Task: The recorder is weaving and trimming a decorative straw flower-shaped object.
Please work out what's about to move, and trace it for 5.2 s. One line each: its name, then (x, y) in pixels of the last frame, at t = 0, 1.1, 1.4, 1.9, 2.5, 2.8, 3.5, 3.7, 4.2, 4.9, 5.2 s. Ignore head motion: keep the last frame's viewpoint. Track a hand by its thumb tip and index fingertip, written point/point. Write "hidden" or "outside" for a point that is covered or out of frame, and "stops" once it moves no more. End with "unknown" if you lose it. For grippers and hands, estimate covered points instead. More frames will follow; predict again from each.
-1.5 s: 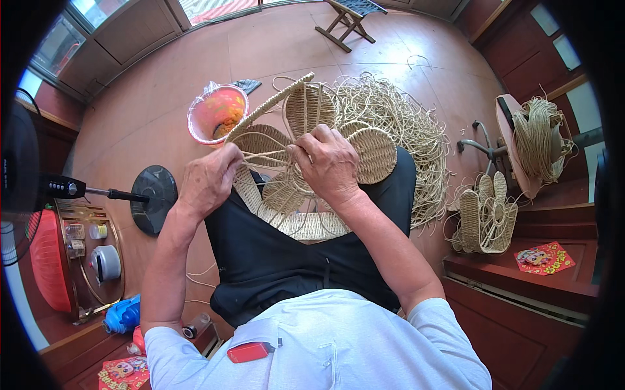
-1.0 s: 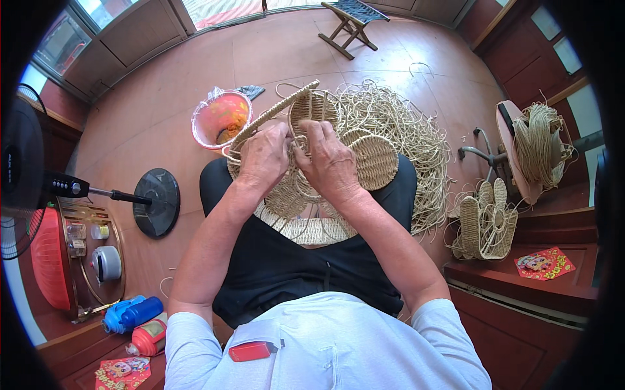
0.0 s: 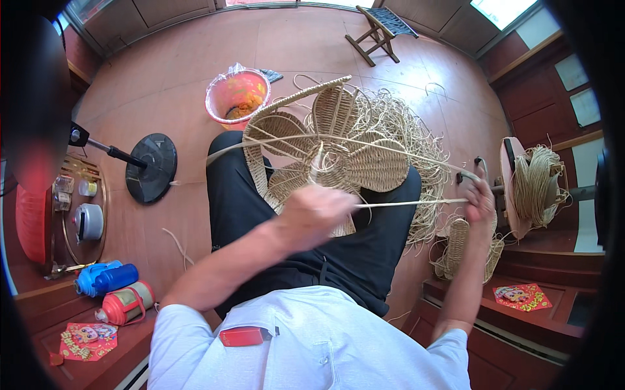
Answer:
long straw weaving cord: (410, 203) (154, 239) (145, 231) (105, 242) (278, 257) (297, 260) (306, 258) (303, 258) (350, 148) (415, 178) (381, 143)
left hand: (343, 211)/(346, 205) (100, 221)/(100, 220) (82, 210)/(82, 211) (46, 229)/(45, 229) (206, 204)/(205, 197) (310, 148)/(315, 139) (332, 139)/(333, 134) (330, 142)/(332, 138) (336, 147)/(340, 139) (351, 151)/(353, 148) (350, 151)/(353, 147)
right hand: (477, 180)/(479, 168) (399, 177)/(406, 165) (316, 143)/(322, 134) (315, 137)/(319, 113) (317, 132)/(321, 107) (352, 139)/(350, 128) (366, 138)/(375, 117) (349, 135)/(361, 99) (368, 148)/(371, 123) (510, 233)/(511, 233) (401, 156)/(406, 143)

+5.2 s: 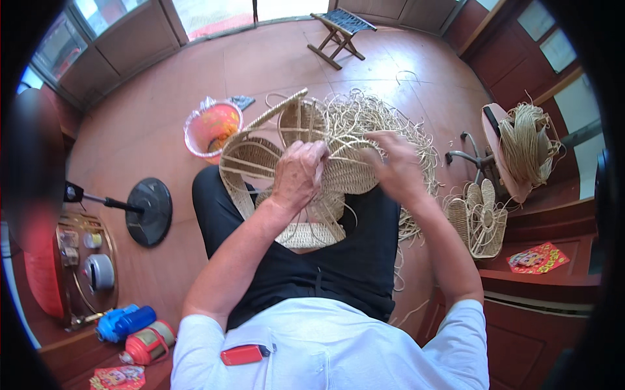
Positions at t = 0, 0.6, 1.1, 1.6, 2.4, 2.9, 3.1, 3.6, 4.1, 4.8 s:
flower-shaped woven straw basket: (296, 173) (300, 173) (299, 171) (299, 171) (302, 171) (300, 173) (301, 178) (295, 186) (288, 192) (296, 195)
long straw weaving cord: (352, 145) (405, 158) (359, 155) (380, 128) (306, 149) (187, 217) (175, 264) (241, 239) (240, 240) (234, 242)
left hand: (323, 160)/(325, 156) (326, 154)/(322, 150) (325, 153)/(321, 147) (321, 151)/(317, 139) (286, 157)/(285, 150) (79, 264)/(86, 268) (89, 324)/(94, 330) (205, 178)/(197, 159) (223, 175)/(222, 165) (222, 172)/(227, 164)
right hand: (374, 153)/(377, 139) (511, 205)/(512, 203) (403, 155)/(405, 142) (435, 144)/(431, 147) (323, 168)/(326, 155) (318, 164)/(323, 161) (320, 166)/(327, 167) (317, 181)/(323, 180) (308, 190)/(314, 187) (313, 197)/(318, 194)

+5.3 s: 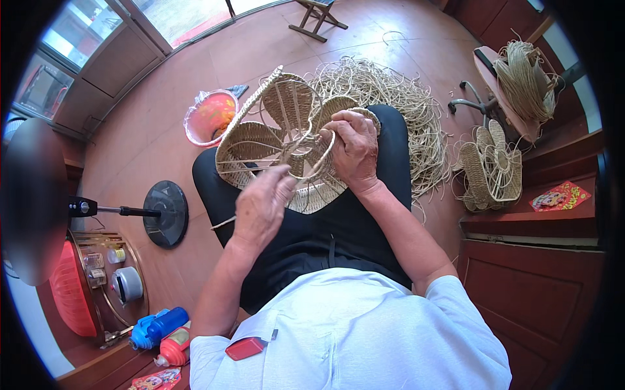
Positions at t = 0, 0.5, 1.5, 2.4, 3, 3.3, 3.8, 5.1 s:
long straw weaving cord: (308, 176) (268, 227) (285, 120) (310, 176) (303, 118) (318, 101) (319, 98) (307, 204)
left hand: (286, 182)/(282, 169) (224, 196)/(229, 197) (255, 117)/(290, 133) (297, 144)/(294, 140) (267, 123)/(266, 117) (288, 103)/(287, 94) (292, 127)/(282, 120) (252, 171)/(245, 164)
right hand: (326, 133)/(329, 130) (323, 130)/(330, 128) (320, 134)/(328, 129) (327, 141)/(330, 133) (316, 158)/(302, 136) (312, 162)/(299, 133) (310, 159)/(302, 139) (312, 154)/(300, 137)

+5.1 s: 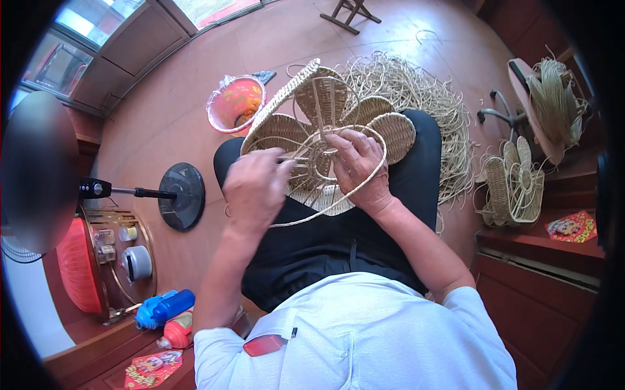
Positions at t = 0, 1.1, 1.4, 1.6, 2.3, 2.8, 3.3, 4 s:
long straw weaving cord: (332, 207) (246, 203) (268, 185) (259, 171) (281, 132) (315, 128) (428, 202) (274, 240)
left hand: (277, 167)/(270, 159) (190, 228)/(190, 225) (285, 179)/(281, 171) (255, 174)/(259, 179) (276, 136)/(277, 133) (302, 144)/(300, 128) (328, 216)/(317, 216) (163, 243)/(161, 240)
right hand: (342, 156)/(332, 136) (319, 149)/(320, 139) (316, 147)/(321, 142) (314, 147)/(314, 132) (306, 140)/(287, 92) (339, 136)/(335, 104) (534, 166)/(538, 167) (514, 187)/(522, 179)

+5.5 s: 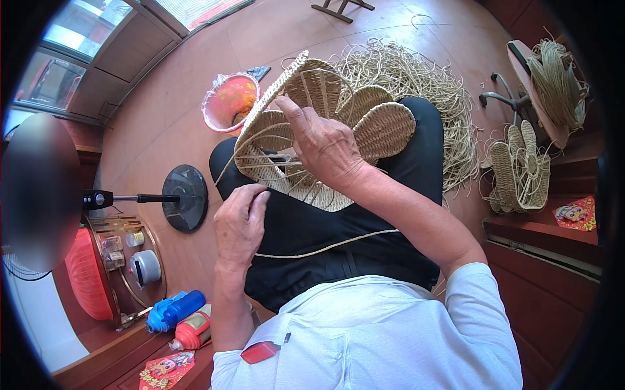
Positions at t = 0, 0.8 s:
left hand: (264, 195)/(263, 190) (291, 172)/(290, 165)
right hand: (303, 135)/(285, 95) (304, 136)/(310, 114)

